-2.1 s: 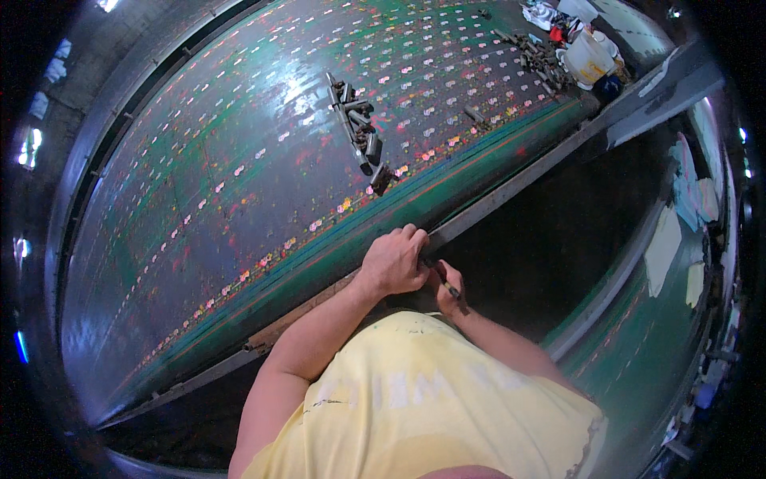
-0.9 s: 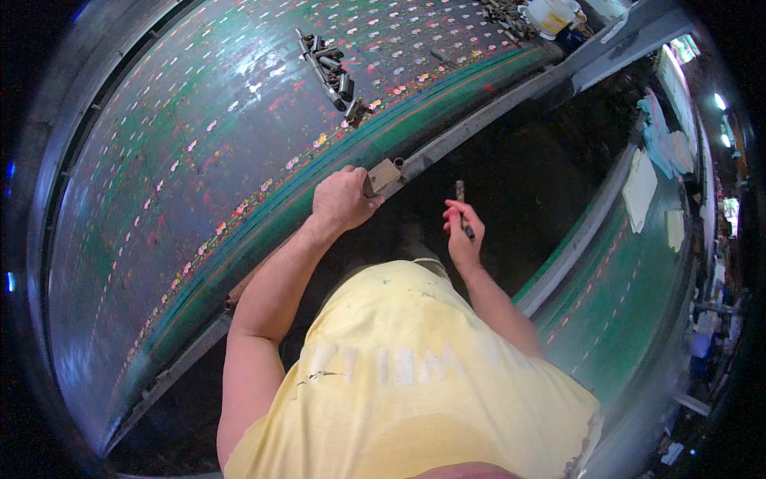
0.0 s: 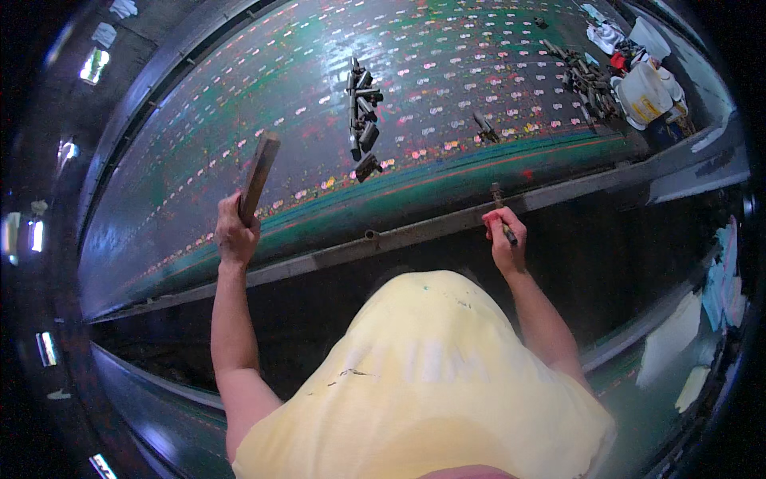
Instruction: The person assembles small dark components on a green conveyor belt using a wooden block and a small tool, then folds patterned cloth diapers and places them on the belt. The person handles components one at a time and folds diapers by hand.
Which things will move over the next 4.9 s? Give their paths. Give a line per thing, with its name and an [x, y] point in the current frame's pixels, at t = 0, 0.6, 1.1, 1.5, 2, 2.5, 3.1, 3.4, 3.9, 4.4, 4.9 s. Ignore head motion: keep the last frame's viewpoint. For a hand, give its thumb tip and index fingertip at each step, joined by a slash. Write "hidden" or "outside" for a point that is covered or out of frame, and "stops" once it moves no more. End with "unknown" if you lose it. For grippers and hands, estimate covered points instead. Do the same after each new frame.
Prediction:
long wooden block: [250, 198] [343, 155] [449, 109] [413, 71] [459, 210] [469, 208] [474, 210] [475, 208] [474, 206] [473, 203] [474, 199]
Y-shaped socket wrench: [502, 216] [529, 204] [514, 187] [542, 108] stops
small dark metal clamp: hidden hidden hidden [490, 136] [475, 136] [491, 133] [576, 171] [566, 184] [564, 185] [557, 185] [558, 197]
left hand: [252, 214]/[245, 189] [341, 124]/[331, 128] [443, 84]/[442, 89] [423, 65]/[422, 50] [483, 220]/[488, 188] [502, 209]/[506, 188] [490, 219]/[489, 194] [486, 218]/[487, 194] [487, 221]/[485, 194] [542, 201]/[554, 162] [562, 195]/[560, 182]
right hand: [490, 216]/[485, 219] [517, 204]/[513, 209] [504, 190]/[502, 187] [543, 129]/[532, 105] [477, 129]/[470, 121] [494, 135]/[490, 123] [581, 175]/[580, 160] [573, 191]/[569, 175] [567, 192]/[564, 176] [565, 196]/[562, 176] [555, 209]/[552, 202]

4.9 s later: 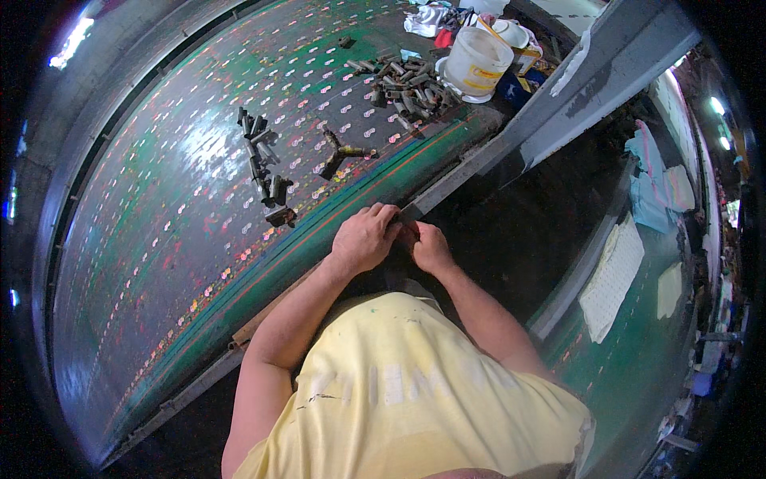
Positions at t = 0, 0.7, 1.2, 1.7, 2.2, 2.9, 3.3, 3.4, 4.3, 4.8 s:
Y-shaped socket wrench: [341, 151] [341, 151] [341, 151] [341, 152] [374, 156] [421, 262] [417, 264] [420, 262] [421, 252] [381, 305]
left hand: [399, 228]/[395, 213] [391, 232]/[393, 211] [390, 235]/[393, 216] [392, 232]/[394, 213] [388, 232]/[388, 216] [385, 228]/[390, 212] [381, 223]/[383, 209] [383, 223]/[384, 209] [385, 223]/[389, 206] [381, 218]/[388, 205]
right hand: [409, 235]/[405, 229] [411, 229]/[405, 226] [400, 230]/[404, 233] [364, 171]/[353, 159] [371, 156]/[371, 142] [418, 251]/[414, 237] [415, 247]/[415, 244] [418, 244]/[418, 242] [403, 246]/[400, 247] [377, 289]/[367, 292]

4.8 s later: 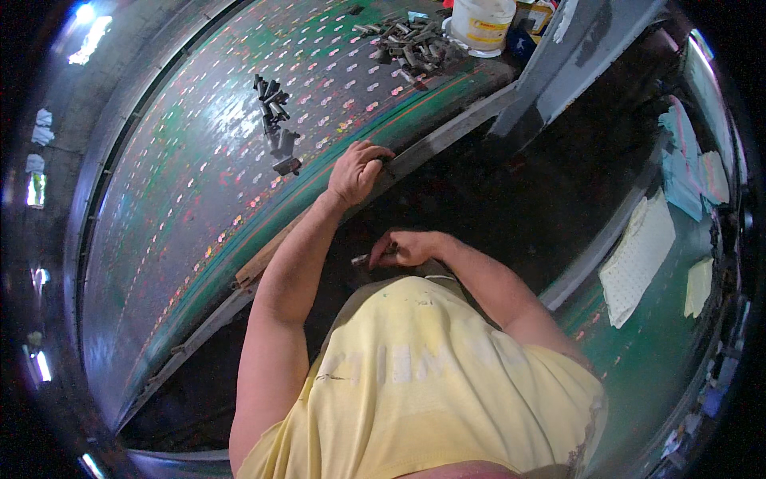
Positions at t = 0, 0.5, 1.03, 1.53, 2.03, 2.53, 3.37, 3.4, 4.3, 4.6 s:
long wooden block: [303, 218] [305, 217] [309, 215] [310, 214] [311, 223] [306, 220] [310, 224] [309, 222] [233, 183] [227, 202]
Y-shaped socket wrench: [379, 253] [399, 215] [420, 200] [425, 204] [435, 209] [434, 236] [415, 174] [411, 179] [386, 104] [362, 112]
left hand: [380, 164]/[389, 153] [381, 166]/[389, 154] [389, 179]/[394, 155] [396, 175]/[394, 161] [399, 163]/[396, 163] [395, 170]/[385, 158] [377, 201]/[363, 184] [377, 202]/[362, 184] [263, 189]/[268, 162] [252, 207]/[249, 182]
right hand: [380, 239]/[370, 241] [383, 222]/[376, 219] [415, 198]/[417, 184] [410, 194]/[416, 195] [423, 199]/[424, 196] [419, 213]/[421, 218] [400, 192]/[405, 192] [400, 193]/[406, 192] [398, 118]/[384, 101] [379, 134]/[363, 116]

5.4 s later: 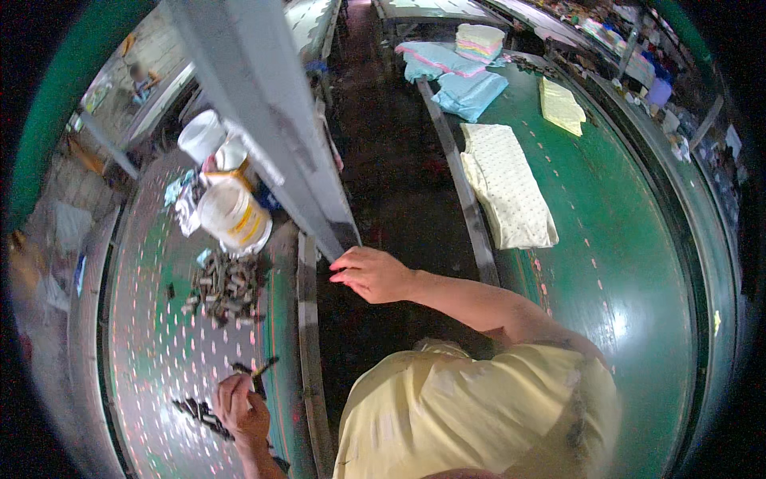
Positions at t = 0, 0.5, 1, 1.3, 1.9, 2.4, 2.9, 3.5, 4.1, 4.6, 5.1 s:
thin stack of cream dotted cloth: [507, 186] [507, 186] [507, 186] [507, 186] [507, 186] [507, 186] [499, 199] [503, 207] [518, 218] [489, 108] [449, 66]
left hand: [244, 392]/[246, 379] [370, 242]/[381, 231] [406, 172]/[413, 168] [381, 150]/[383, 145] [404, 151]/[403, 148] [454, 136]/[457, 130] [475, 148]/[470, 140] [481, 155]/[477, 150] [510, 147]/[510, 155] [458, 60]/[470, 63] [422, 46]/[429, 45]
right hand: [350, 286]/[336, 280] [498, 203]/[503, 186] [500, 217]/[508, 200] [504, 218]/[511, 200] [501, 223]/[508, 203] [511, 234]/[518, 214] [535, 275]/[530, 276] [522, 273]/[521, 275] [533, 245]/[542, 257] [518, 135]/[538, 134] [479, 71]/[491, 75]

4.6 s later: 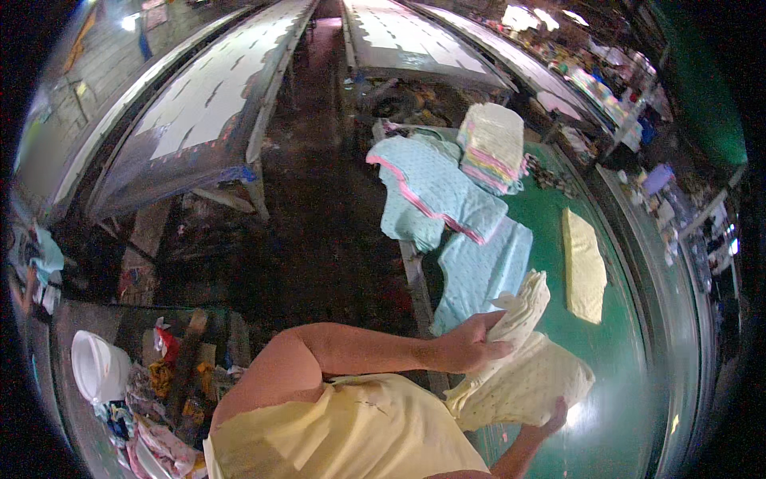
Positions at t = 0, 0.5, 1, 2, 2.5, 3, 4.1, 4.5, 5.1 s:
thin stack of cream dotted cloth: [517, 365] [469, 253] [412, 154] [373, 114] [379, 74] [394, 90] [401, 79] stops
left hand: [514, 351]/[526, 329] [435, 232]/[446, 219] [369, 124]/[374, 120] [342, 78]/[347, 81] [355, 43]/[357, 44] [350, 67]/[352, 64] [385, 87]/[396, 81] [386, 84]/[398, 78] [372, 79]/[389, 78]
right hand: [541, 407]/[563, 396] [512, 264]/[523, 256] [463, 167]/[470, 166] [425, 123]/[429, 124] [429, 81]/[433, 81] [435, 86]/[443, 82] [385, 118]/[395, 115] [376, 131]/[386, 130] [345, 139]/[352, 144]

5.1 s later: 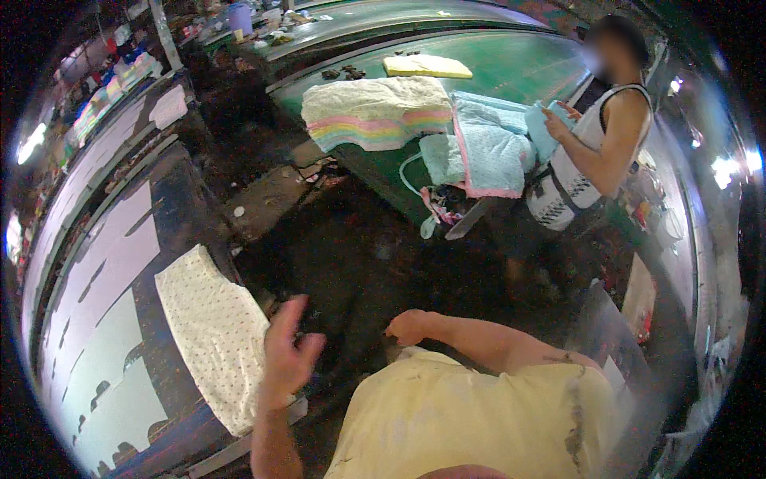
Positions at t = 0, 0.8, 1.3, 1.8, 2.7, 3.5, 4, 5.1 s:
thick stack of dotted cloth with pastel layers: [376, 111] [376, 111] [376, 111] [376, 111] [364, 110] [370, 124] [363, 119] [346, 127]
left hand: [315, 344]/[297, 307] [366, 215]/[345, 175] [286, 192]/[283, 166] [301, 162]/[291, 153] [312, 145]/[323, 149] [332, 150]/[343, 155] [326, 141]/[334, 141] [287, 107]/[292, 104]
right hand: [398, 342]/[388, 335] [373, 252]/[367, 248] [354, 238]/[344, 234] [400, 168]/[404, 170] [397, 154]/[397, 156] [382, 177]/[380, 170] [381, 160]/[385, 153] [324, 170]/[331, 174]

